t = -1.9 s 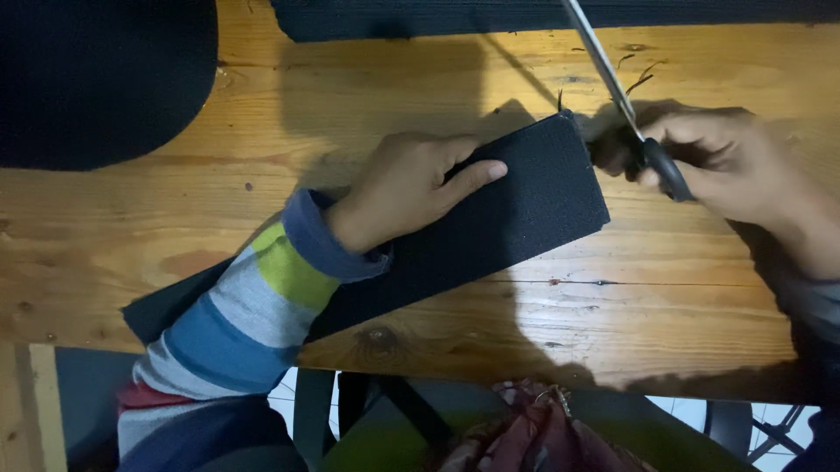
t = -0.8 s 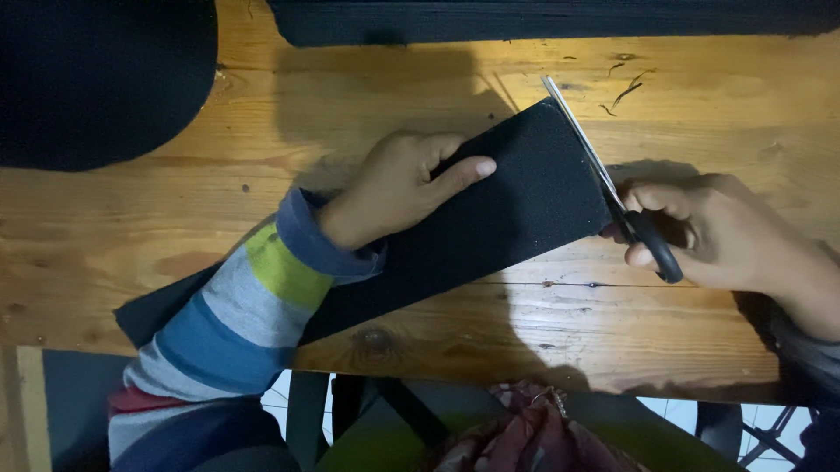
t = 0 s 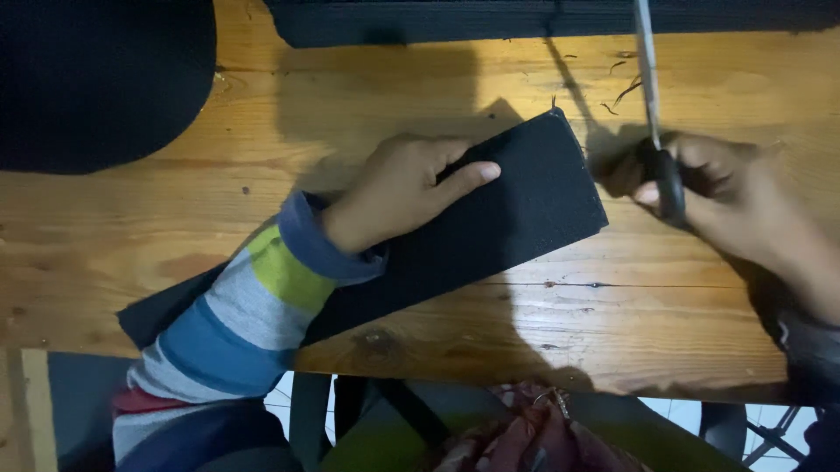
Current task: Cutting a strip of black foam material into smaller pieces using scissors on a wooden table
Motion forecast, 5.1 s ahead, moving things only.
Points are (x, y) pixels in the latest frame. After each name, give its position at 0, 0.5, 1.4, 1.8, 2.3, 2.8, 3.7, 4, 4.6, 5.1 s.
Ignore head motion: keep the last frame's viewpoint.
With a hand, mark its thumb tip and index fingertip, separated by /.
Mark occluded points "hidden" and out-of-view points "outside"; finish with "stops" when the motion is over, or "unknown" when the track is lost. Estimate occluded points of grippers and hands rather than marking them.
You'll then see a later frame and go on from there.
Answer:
black-handled scissors: (655, 125) (643, 120) (630, 156) (632, 147) (643, 147) (638, 128) (631, 159) (623, 161) (617, 158) (617, 156)
right hand: (644, 200)/(656, 196) (653, 197)/(663, 162) (669, 218)/(653, 193) (660, 199)/(641, 197) (679, 201)/(650, 201) (674, 186)/(654, 190) (669, 228)/(656, 198) (660, 232)/(658, 201) (653, 227)/(657, 197) (654, 226)/(658, 196)

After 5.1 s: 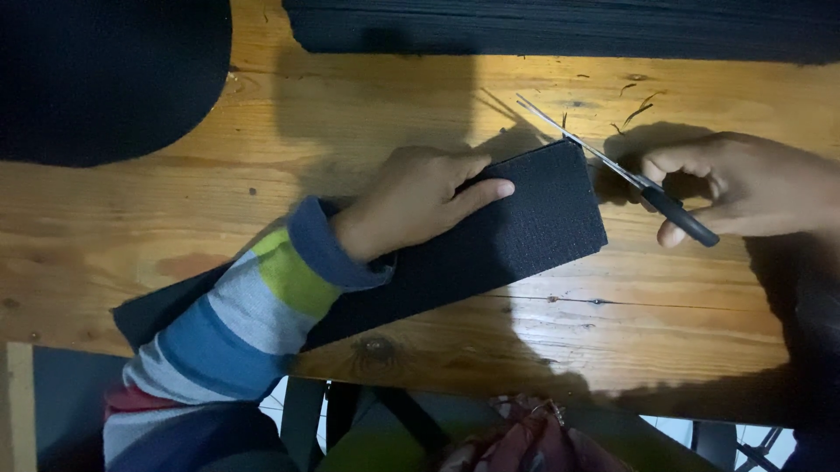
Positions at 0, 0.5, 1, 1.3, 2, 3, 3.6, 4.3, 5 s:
black-handled scissors: (623, 173) (623, 172) (622, 171) (620, 172) (637, 161) (642, 140) (635, 140) (634, 142) (626, 155)
left hand: (504, 191)/(463, 191) (507, 191)/(456, 195) (507, 188)/(458, 194) (506, 189)/(450, 195) (506, 193)/(457, 197) (508, 190)/(482, 192) (506, 190)/(504, 168) (509, 189)/(462, 196) (507, 191)/(464, 194)
right hand: (657, 244)/(662, 214) (659, 244)/(656, 213) (660, 243)/(663, 211) (656, 242)/(665, 211) (655, 232)/(650, 216) (654, 211)/(649, 198) (651, 215)/(647, 197) (643, 208)/(655, 203) (650, 208)/(650, 214)

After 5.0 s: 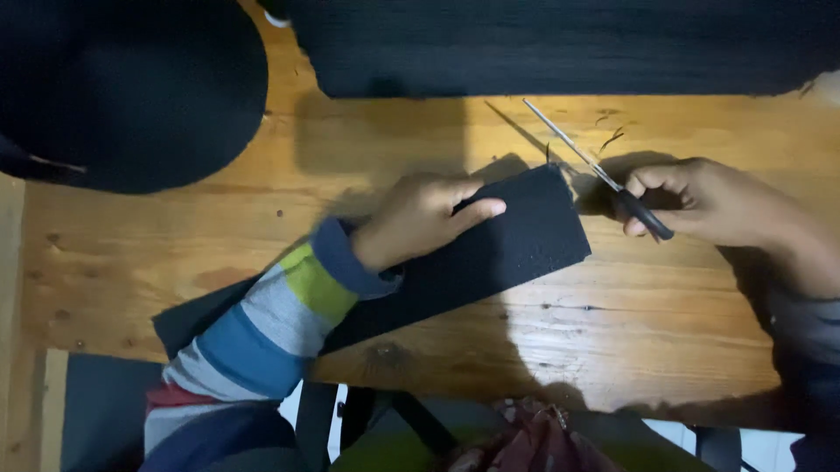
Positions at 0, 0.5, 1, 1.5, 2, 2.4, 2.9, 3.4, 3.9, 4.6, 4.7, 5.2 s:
black-handled scissors: (605, 177) (612, 168) (613, 170) (617, 163) (615, 165) (620, 168) (618, 172) (611, 194) (614, 204) (613, 181) (617, 174) (614, 173)
right hand: (629, 223)/(630, 229) (630, 223)/(633, 221) (634, 213)/(627, 224) (633, 217)/(631, 217) (637, 208)/(632, 220) (647, 223)/(637, 224) (647, 224)/(626, 226) (638, 256)/(636, 231) (642, 265)/(628, 233) (631, 223)/(634, 230) (632, 225)/(631, 225) (631, 231)/(627, 224)

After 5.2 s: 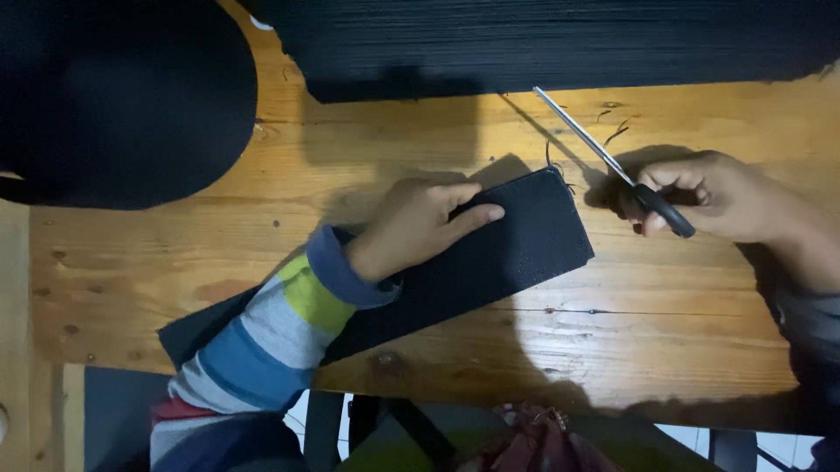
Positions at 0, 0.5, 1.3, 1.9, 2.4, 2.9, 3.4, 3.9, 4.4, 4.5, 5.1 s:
black-handled scissors: (618, 170) (622, 173) (621, 178) (618, 172) (616, 173) (614, 175) (612, 185) (601, 195) (625, 182) (621, 194) (629, 193)
right hand: (637, 230)/(633, 223) (649, 229)/(640, 227) (643, 233)/(638, 229) (640, 229)/(641, 228) (637, 217)/(634, 226) (637, 224)/(639, 231) (634, 232)/(639, 237) (633, 245)/(617, 213) (640, 244)/(635, 221) (645, 263)/(630, 226) (658, 263)/(662, 223)

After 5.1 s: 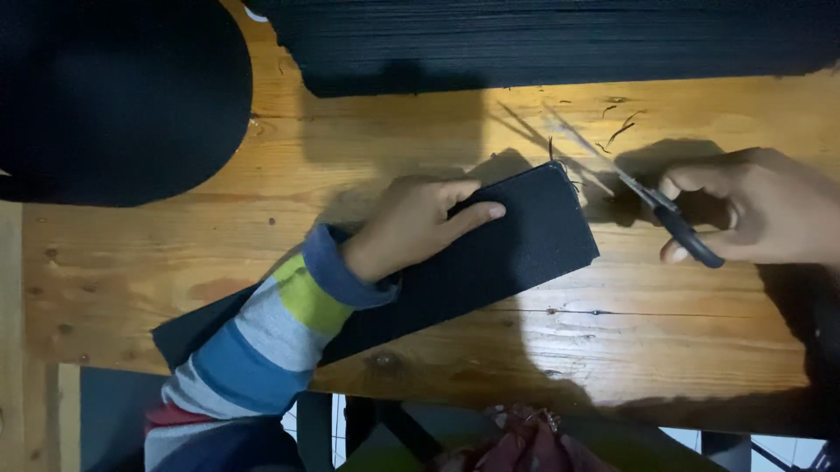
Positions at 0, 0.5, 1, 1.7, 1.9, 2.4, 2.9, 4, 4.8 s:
black-handled scissors: (638, 189) (637, 189) (624, 196) (606, 195) (606, 195) (604, 198) (617, 201) (602, 195) (604, 195)
right hand: (667, 262)/(672, 220) (669, 251)/(660, 224) (664, 274)/(664, 232) (659, 255)/(663, 222) (658, 243)/(661, 227) (657, 259)/(668, 225) (662, 285)/(653, 228) (656, 250)/(655, 228) (658, 250)/(653, 213)

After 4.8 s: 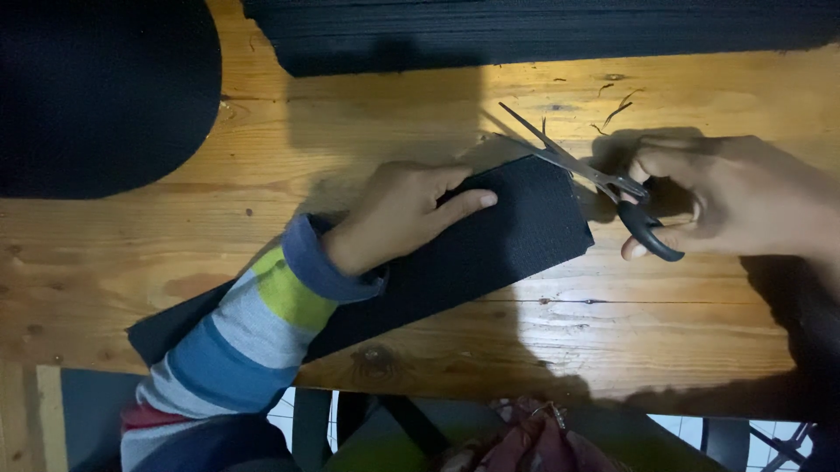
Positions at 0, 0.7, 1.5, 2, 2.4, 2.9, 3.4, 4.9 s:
black-handled scissors: (598, 180) (605, 173) (596, 177) (597, 177) (594, 177) (593, 179) (588, 173) (640, 175)
right hand: (654, 236)/(649, 198) (642, 255)/(653, 199) (656, 233)/(643, 206) (640, 246)/(653, 212) (644, 244)/(645, 207) (640, 244)/(646, 206) (633, 231)/(646, 205) (655, 235)/(657, 226)

